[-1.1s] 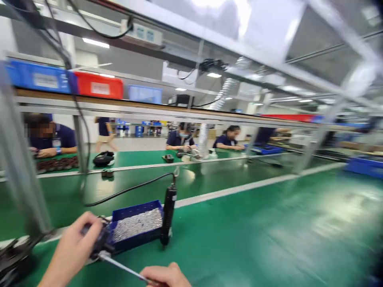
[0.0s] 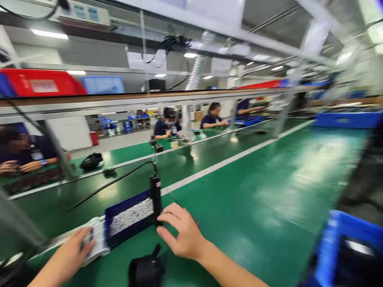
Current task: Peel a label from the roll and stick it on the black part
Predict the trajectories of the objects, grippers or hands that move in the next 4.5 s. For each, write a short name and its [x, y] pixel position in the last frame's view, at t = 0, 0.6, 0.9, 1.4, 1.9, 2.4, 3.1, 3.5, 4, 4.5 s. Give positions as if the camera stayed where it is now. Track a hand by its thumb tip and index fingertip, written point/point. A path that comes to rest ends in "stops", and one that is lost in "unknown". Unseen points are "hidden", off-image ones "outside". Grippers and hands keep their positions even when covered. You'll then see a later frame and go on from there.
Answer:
roll of silver labels: [90, 241] outside outside outside outside outside outside [135, 277] [123, 270] [114, 264]
small silver label: hidden hidden hidden hidden hidden hidden [132, 246] [137, 240] [144, 233] [150, 226]
left hand: [91, 245]/[91, 233] [99, 279]/[98, 257] [135, 268]/[129, 272] [132, 260]/[131, 263] [129, 260]/[131, 268] [130, 262]/[134, 263] [133, 262]/[136, 257] [127, 256]/[131, 255] unknown
right hand: [159, 228]/[156, 221] [155, 248]/[145, 234] outside/[137, 256] [145, 254]/[141, 256] [144, 255]/[142, 258] [145, 259]/[144, 264] [147, 255]/[135, 252] unknown

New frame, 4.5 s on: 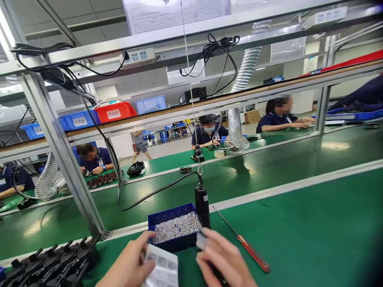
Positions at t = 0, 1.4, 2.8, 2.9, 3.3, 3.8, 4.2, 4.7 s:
black plastic part: hidden [202, 280] [186, 269] [186, 268] [183, 267] [179, 266] [170, 253] [180, 264]
roll of silver labels: [162, 269] [140, 284] stops
small silver label: [201, 241] [211, 221] [198, 232] [197, 230] [202, 236] [197, 227] [215, 217] [202, 223]
small silver label: hidden [221, 273] [196, 283] [196, 283] [195, 283] [195, 276] hidden hidden
left hand: [153, 266]/[156, 237] outside/[201, 263] [199, 285]/[195, 258] [199, 285]/[194, 258] [200, 281]/[193, 257] [189, 280]/[190, 253] [189, 278]/[176, 238] [183, 282]/[179, 240]
right hand: [211, 252]/[208, 240] [225, 254]/[222, 221] [208, 270]/[202, 233] [209, 274]/[202, 237] [209, 274]/[201, 242] [200, 275]/[201, 236] [215, 250]/[216, 223] [209, 265]/[202, 230]

